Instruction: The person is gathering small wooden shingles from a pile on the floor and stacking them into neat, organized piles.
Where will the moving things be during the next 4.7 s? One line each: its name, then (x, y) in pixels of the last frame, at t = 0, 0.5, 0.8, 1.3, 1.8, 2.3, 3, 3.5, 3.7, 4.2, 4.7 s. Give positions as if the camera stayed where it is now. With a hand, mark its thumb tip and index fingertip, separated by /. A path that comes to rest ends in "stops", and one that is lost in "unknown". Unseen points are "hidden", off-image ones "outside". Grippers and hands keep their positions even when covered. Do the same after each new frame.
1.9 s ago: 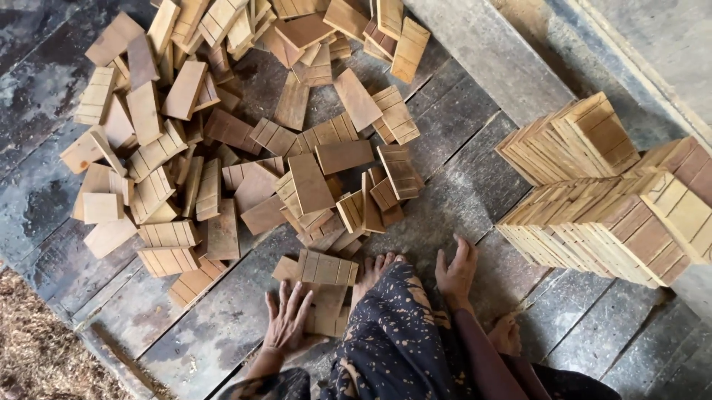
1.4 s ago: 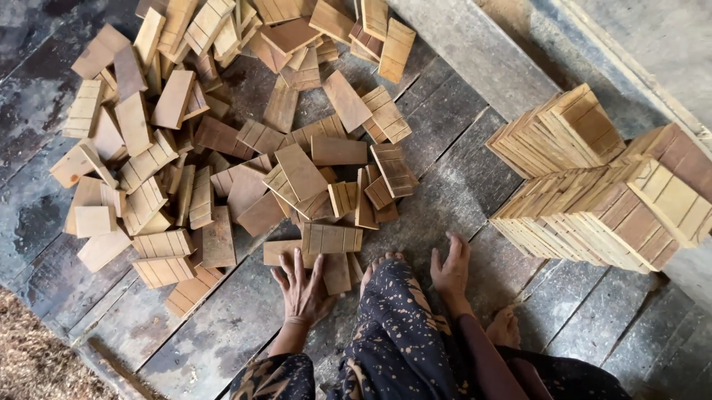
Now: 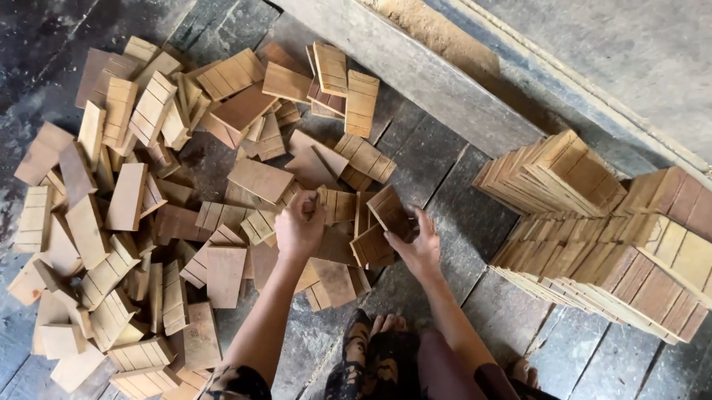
bundle of grooved wooden shingles: (384, 224) (348, 230) (392, 217) (407, 240) (419, 245) (442, 237) (383, 264) (392, 268) (368, 260) (427, 287) (437, 275)
left hand: (325, 207)/(317, 197) (319, 230)/(326, 213) (318, 204)/(339, 207) (369, 258)/(363, 244) (397, 290)/(382, 255) (377, 249)/(383, 228) (318, 250)/(288, 237) (302, 255)/(302, 248) (323, 254)/(332, 250) (432, 306)/(421, 268) (431, 307)/(424, 254)
right hand: (387, 235)/(410, 206) (345, 257)/(357, 215) (379, 240)/(411, 201) (391, 253)/(417, 246) (396, 259)/(433, 242) (414, 256)/(454, 222) (397, 289)/(389, 246) (386, 297)/(405, 254) (366, 289)/(388, 245) (418, 296)/(422, 254) (424, 284)/(438, 236)

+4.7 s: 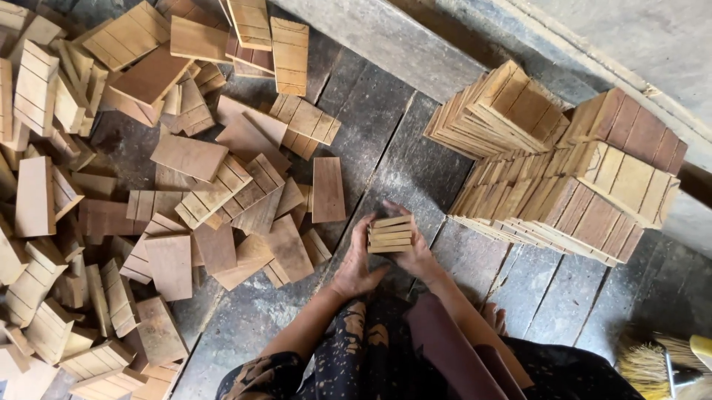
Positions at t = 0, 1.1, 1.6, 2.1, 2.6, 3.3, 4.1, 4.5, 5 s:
bundle of grooved wooden shingles: (390, 234) (388, 242) (386, 226) (523, 108) (567, 96) (559, 88) (548, 91) stops
left hand: (388, 267)/(374, 215) (354, 257)/(364, 216) (371, 249)/(354, 214) (490, 104)/(472, 73) (548, 84)/(531, 72) (528, 24)/(506, 29) (481, 52)/(517, 44) (487, 61)/(522, 37) (413, 141)/(413, 127)
right hand: (377, 246)/(388, 195) (414, 255)/(417, 218) (402, 258)/(440, 216) (406, 255)/(425, 227) (408, 253)/(425, 228) (435, 214)/(439, 199) (528, 139)/(499, 138) (527, 141)/(494, 139) (420, 175)/(411, 188)

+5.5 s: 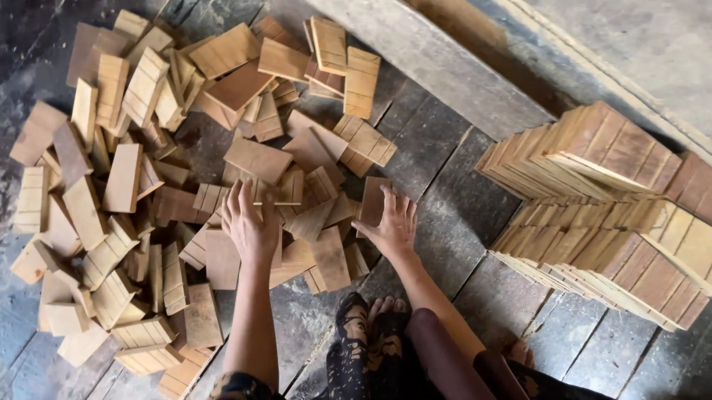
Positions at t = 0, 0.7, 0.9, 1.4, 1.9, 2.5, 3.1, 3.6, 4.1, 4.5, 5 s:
bundle of reddish wooden shingles: (375, 201) (379, 211) (359, 206) (322, 213) (341, 222) (355, 236) (389, 236) (364, 221) (409, 239) stops
left hand: (269, 199)/(250, 180) (306, 220)/(307, 204) (275, 214)/(275, 199) (284, 229)/(264, 194) (282, 225)/(263, 198) (343, 265)/(343, 229) (319, 234)/(298, 197) (385, 239)/(370, 213) (406, 260)/(405, 214) (415, 258)/(410, 214) (393, 247)/(398, 214)
right hand: (355, 226)/(384, 186) (401, 227)/(386, 206) (387, 213)/(368, 196) (337, 238)/(313, 212) (363, 237)/(341, 213) (341, 240)/(353, 217) (368, 242)/(384, 220) (370, 260)/(388, 212) (413, 254)/(428, 214) (398, 257)/(414, 215) (420, 254)/(422, 225)

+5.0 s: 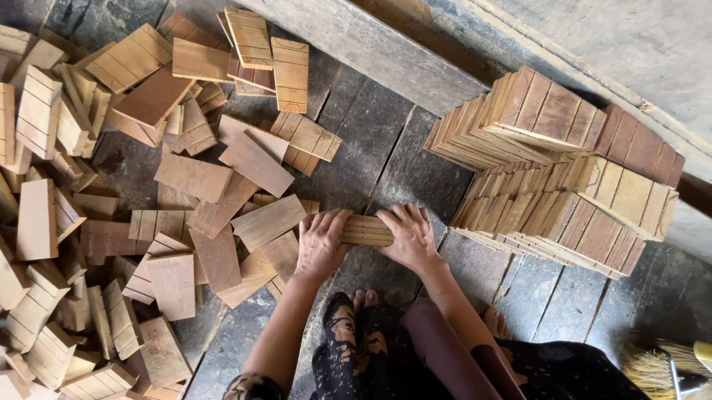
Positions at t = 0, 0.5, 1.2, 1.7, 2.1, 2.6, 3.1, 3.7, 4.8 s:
bundle of reddish wooden shingles: (365, 230) (376, 230) (441, 185) (449, 177) stops
bundle of brown wooden shingles: hidden hidden hidden hidden hidden hidden hidden (287, 228) (313, 236)
plain tan wooden shingle: (192, 177) (192, 177) (192, 177) (192, 177) (192, 177) (192, 177) (192, 177) (167, 174) hidden
left hand: (351, 245)/(350, 212) (351, 245)/(351, 210) (428, 183)/(410, 153) (442, 190)/(422, 154) (429, 194)/(417, 149) (429, 202)/(415, 155) (234, 241)/(204, 228) (178, 187)/(177, 173) (269, 222)/(267, 216)
right hand: (381, 246)/(378, 217) (390, 249)/(403, 215) (411, 254)/(423, 238) (412, 256)/(419, 240) (412, 253)/(419, 239) (413, 255)/(420, 239) (327, 239)/(326, 216) (295, 249)/(293, 212) (304, 257)/(319, 214)

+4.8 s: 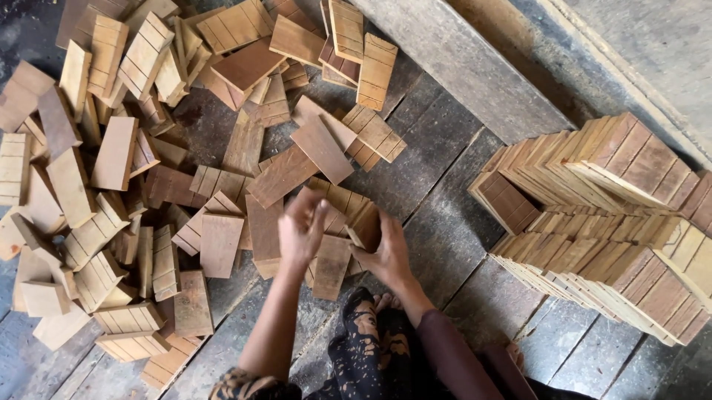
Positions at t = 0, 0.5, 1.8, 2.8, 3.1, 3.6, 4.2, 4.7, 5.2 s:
bundle of brown wooden shingles: (364, 227) (310, 213) (391, 225) (401, 242) (399, 233) (401, 243) (437, 238) (500, 214) (515, 207)
left hand: (331, 203)/(328, 196) (283, 193)/(275, 167) (348, 270)/(328, 230) (421, 268)/(392, 206) (416, 264)/(392, 212) (405, 263)/(393, 225) (442, 248)/(426, 217) (432, 225)/(417, 197) (393, 248)/(385, 225)
right hand: (351, 245)/(375, 207) (314, 236)/(322, 199) (368, 234)/(399, 201) (394, 267)/(415, 219) (387, 254)/(410, 209) (382, 261)/(406, 217) (446, 254)/(477, 223) (519, 218)/(495, 222) (521, 212)/(508, 214)

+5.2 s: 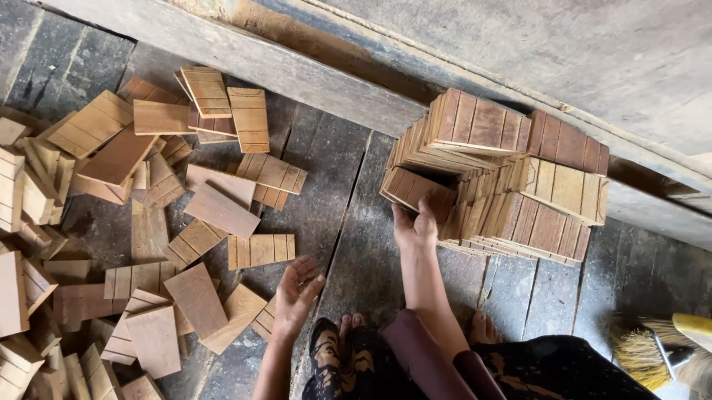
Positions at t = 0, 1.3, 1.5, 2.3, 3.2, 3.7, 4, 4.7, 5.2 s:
bundle of tan wooden shingles: hidden (260, 174) (264, 184) (336, 230) (319, 241) (328, 242) (325, 251) (309, 270) (282, 275)
left hand: (321, 278)/(310, 258) (210, 296)/(169, 290) (210, 298)/(167, 297) (251, 290)/(251, 268) (295, 282)/(291, 264) (301, 321)/(292, 283) (308, 285)/(277, 263) (208, 315)/(174, 297) (258, 305)/(266, 268)
right hand: (425, 197)/(420, 201) (271, 210)/(259, 164) (277, 212)/(266, 175) (329, 251)/(345, 215) (303, 268)/(333, 233) (317, 266)/(342, 228) (309, 274)/(338, 236) (306, 300)/(321, 250) (268, 311)/(295, 246)

